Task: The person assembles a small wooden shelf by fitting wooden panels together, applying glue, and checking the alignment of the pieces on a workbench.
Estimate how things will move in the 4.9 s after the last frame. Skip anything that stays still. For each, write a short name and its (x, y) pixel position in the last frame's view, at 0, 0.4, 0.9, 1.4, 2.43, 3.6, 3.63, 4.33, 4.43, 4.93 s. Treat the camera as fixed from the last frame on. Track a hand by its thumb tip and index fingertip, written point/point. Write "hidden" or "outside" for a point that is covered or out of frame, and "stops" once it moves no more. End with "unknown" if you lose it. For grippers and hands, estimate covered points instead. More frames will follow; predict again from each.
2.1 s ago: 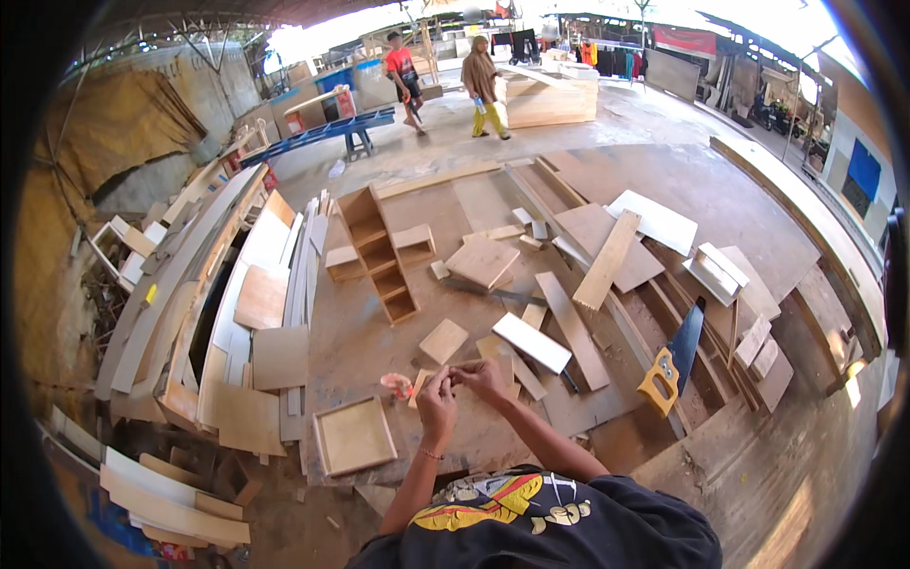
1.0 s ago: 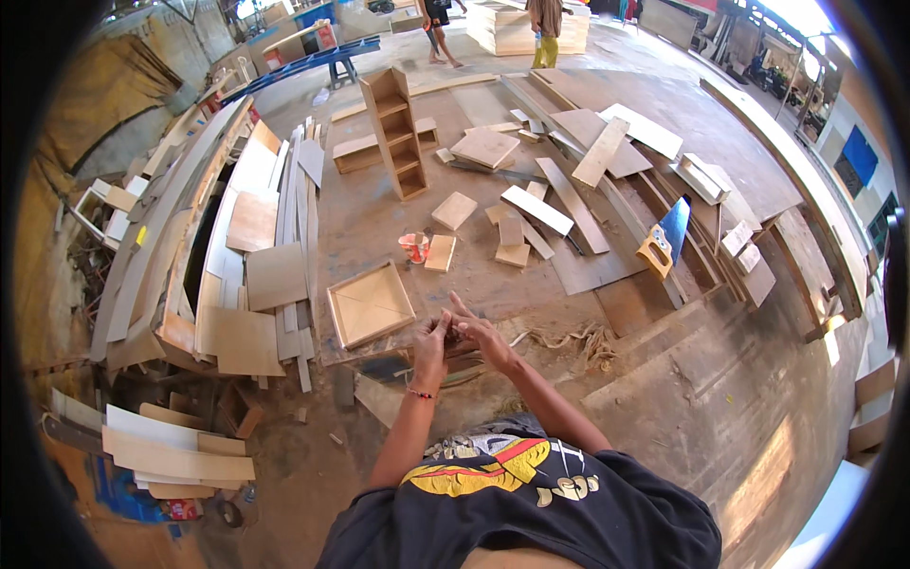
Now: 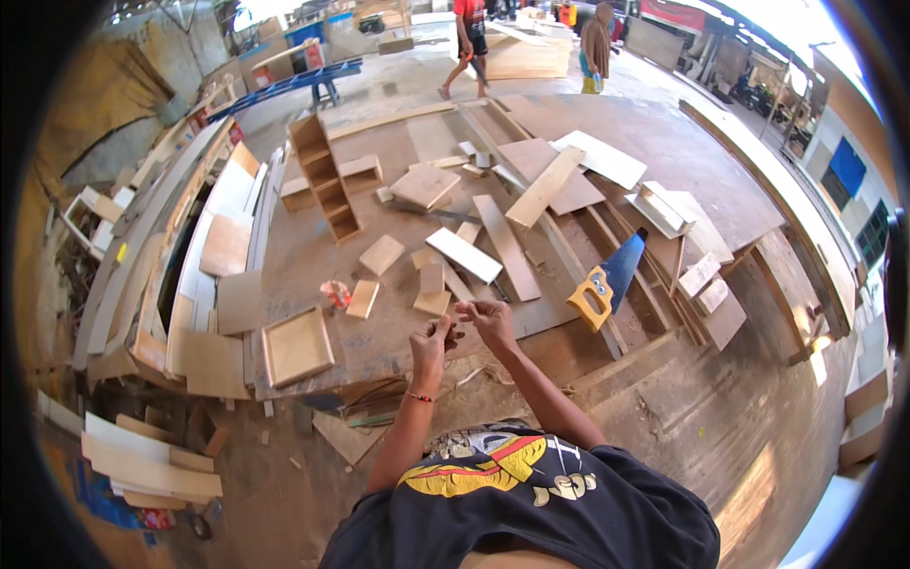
left hand: (444, 317)/(452, 327) (473, 298)/(478, 300) (473, 303)/(477, 325) (436, 301)/(444, 314) (390, 301)/(389, 305) (384, 282)/(393, 283) (382, 281)/(391, 282) (378, 280)/(388, 276) stops
right hand: (465, 302)/(459, 304) (492, 291)/(496, 283) (497, 309)/(491, 300) (441, 320)/(438, 308) (402, 300)/(400, 289) (390, 276)/(384, 285) (389, 277)/(382, 284) (384, 270)/(374, 279) stops

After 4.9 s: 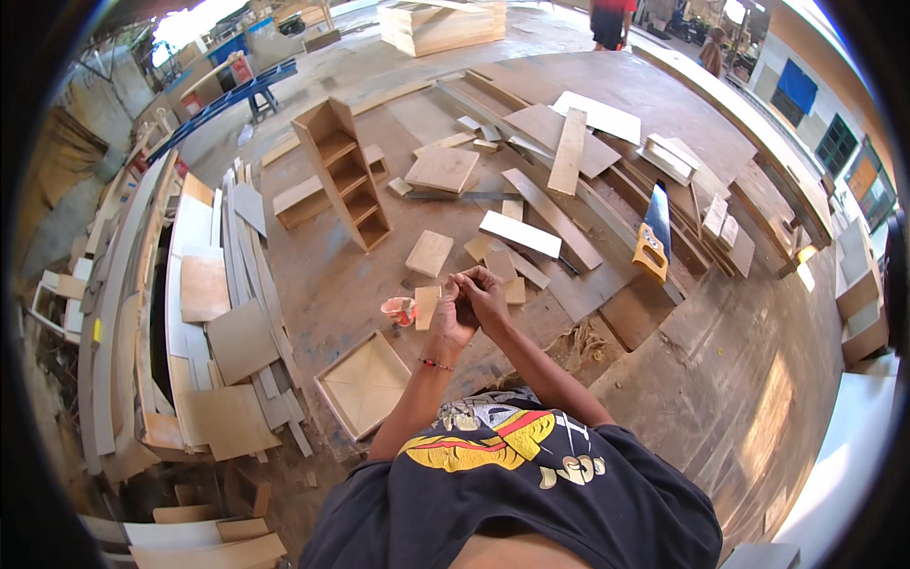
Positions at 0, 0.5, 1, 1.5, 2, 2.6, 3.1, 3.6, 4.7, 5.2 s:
left hand: (447, 278)/(464, 273) (442, 280)/(459, 277) (458, 281)/(477, 276) (453, 283)/(459, 285) (441, 288)/(451, 291) (443, 287)/(446, 288) (445, 288)/(450, 290) (451, 294)/(454, 291) (462, 284)/(460, 294) (475, 275)/(485, 286)
right hand: (457, 275)/(455, 281) (454, 280)/(459, 281) (473, 276)/(472, 280) (460, 277)/(455, 290) (452, 276)/(441, 284) (447, 274)/(442, 293) (446, 276)/(447, 292) (449, 277)/(451, 296) (480, 289)/(477, 284) (528, 280)/(533, 261)

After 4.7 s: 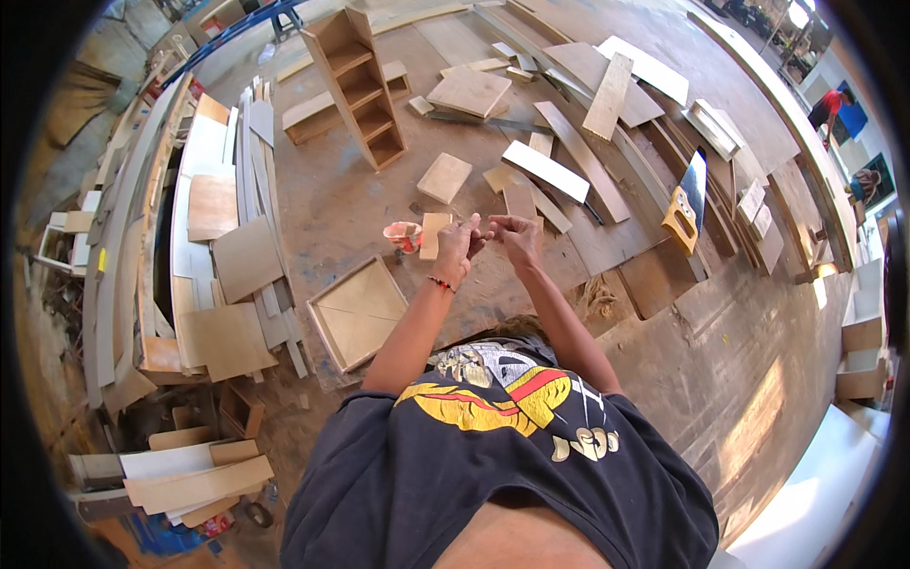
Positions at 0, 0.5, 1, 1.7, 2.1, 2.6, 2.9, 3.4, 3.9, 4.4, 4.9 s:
thick rectangular wooden panel: (444, 178) (444, 178) (444, 178) (444, 178) (444, 178) (444, 178) (444, 178) (445, 178) (460, 167) (373, 49) (330, 16)
narrow white laminated board: (546, 171) (546, 171) (544, 169) (531, 166) (532, 159) (560, 158) (566, 167) stops
small brown plywood piece: (520, 203) (520, 203) (516, 198) (478, 199) (478, 201) (473, 213) stops
short narrow plywood strip: (550, 209) (550, 209) (550, 209) (550, 209) (550, 209) (550, 209) (530, 188) (540, 170) (545, 175) stops
left hand: (476, 216)/(473, 226) (492, 207)/(502, 221) (517, 201)/(494, 195) (490, 212)/(454, 200) (489, 209)/(453, 200) (461, 226)/(444, 219) (486, 228)/(461, 217) (455, 201)/(427, 185) (462, 193)/(424, 156) (377, 77)/(314, 22) (330, 32)/(277, 11)
right hand: (495, 223)/(493, 218) (549, 222)/(558, 202) (541, 199)/(553, 193) (542, 193)/(555, 157) (539, 182)/(556, 150) (561, 174)/(577, 152) (537, 208)/(541, 182) (548, 183)/(555, 160) (513, 159)/(513, 152) (404, 33)/(400, 33) outside/(347, 4)

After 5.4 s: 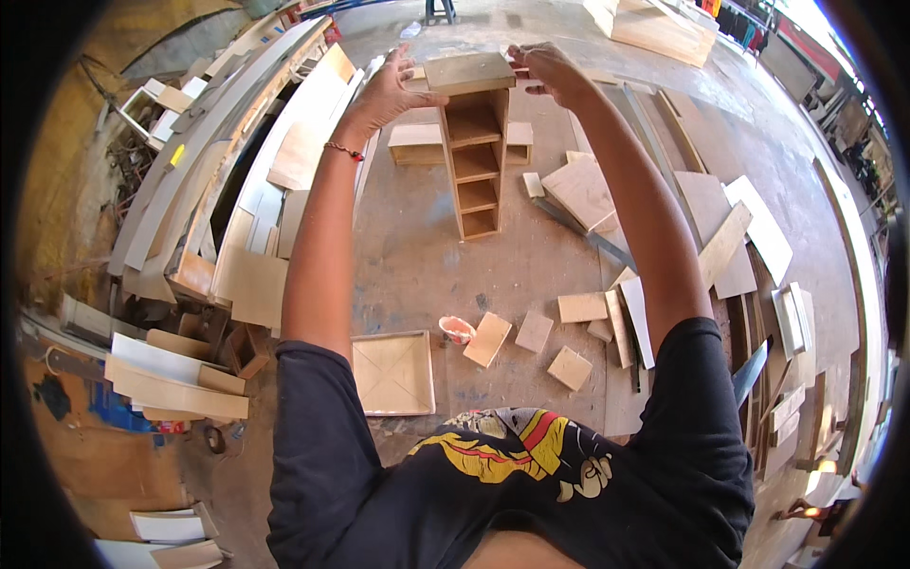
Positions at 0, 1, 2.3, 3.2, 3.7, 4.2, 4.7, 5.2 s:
thick rectangular wooden panel: (469, 73) (491, 77) (575, 344) stops
left hand: (446, 104)/(407, 46) (469, 111)/(429, 35) (541, 372)/(545, 338) (659, 399)/(666, 376) (678, 392)/(673, 381) (680, 396)/(675, 385) (724, 404)/(727, 392) (758, 417)/(765, 396)
right hand: (504, 49)/(504, 59) (537, 96)/(533, 32) (568, 364)/(596, 340) (669, 394)/(672, 384) (692, 414)/(705, 402) (694, 428)/(704, 415) (732, 414)/(735, 405) (773, 390)/(781, 382)

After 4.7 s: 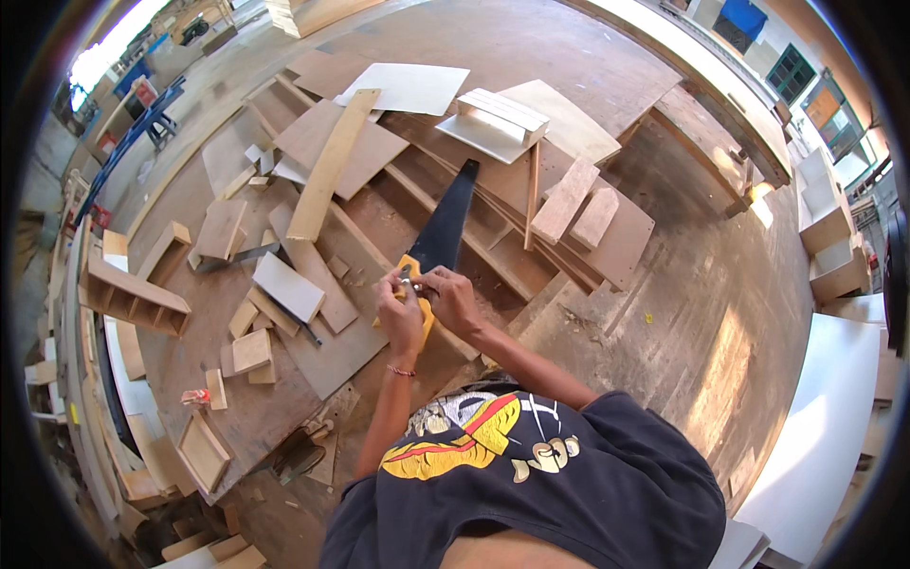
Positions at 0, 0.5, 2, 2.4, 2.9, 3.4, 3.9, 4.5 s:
long pale wooden plank: (331, 162) (331, 162) (324, 173) (324, 161) (338, 155) (357, 152) stops
left hand: (407, 286)/(398, 273) (512, 246)/(495, 221) (303, 246)/(302, 254) (298, 218)/(298, 218) (312, 208)/(311, 210) (343, 218)/(340, 229) (340, 325)/(348, 322) (310, 520)/(317, 518)
right hand: (422, 286)/(414, 276) (511, 204)/(517, 186) (374, 163)/(375, 160) (376, 159)/(379, 160) (375, 191)/(376, 193) (400, 176)/(398, 175) (349, 314)/(343, 316) (321, 514)/(316, 514)

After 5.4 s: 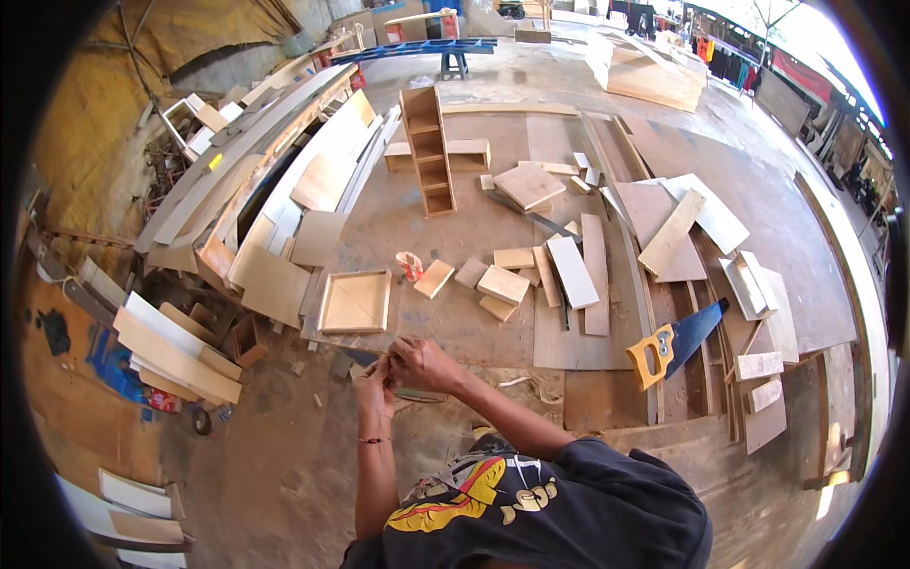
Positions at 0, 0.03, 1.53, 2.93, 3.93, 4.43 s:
left hand: (381, 359)/(386, 360) (379, 353)/(384, 355) (403, 278)/(406, 281) (502, 298)/(506, 302) (505, 297)/(511, 306) (523, 296)/(527, 303)
right hand: (395, 365)/(397, 355) (392, 359)/(395, 348) (412, 283)/(413, 276) (507, 312)/(513, 309) (518, 303)/(524, 297) (525, 306)/(527, 302)

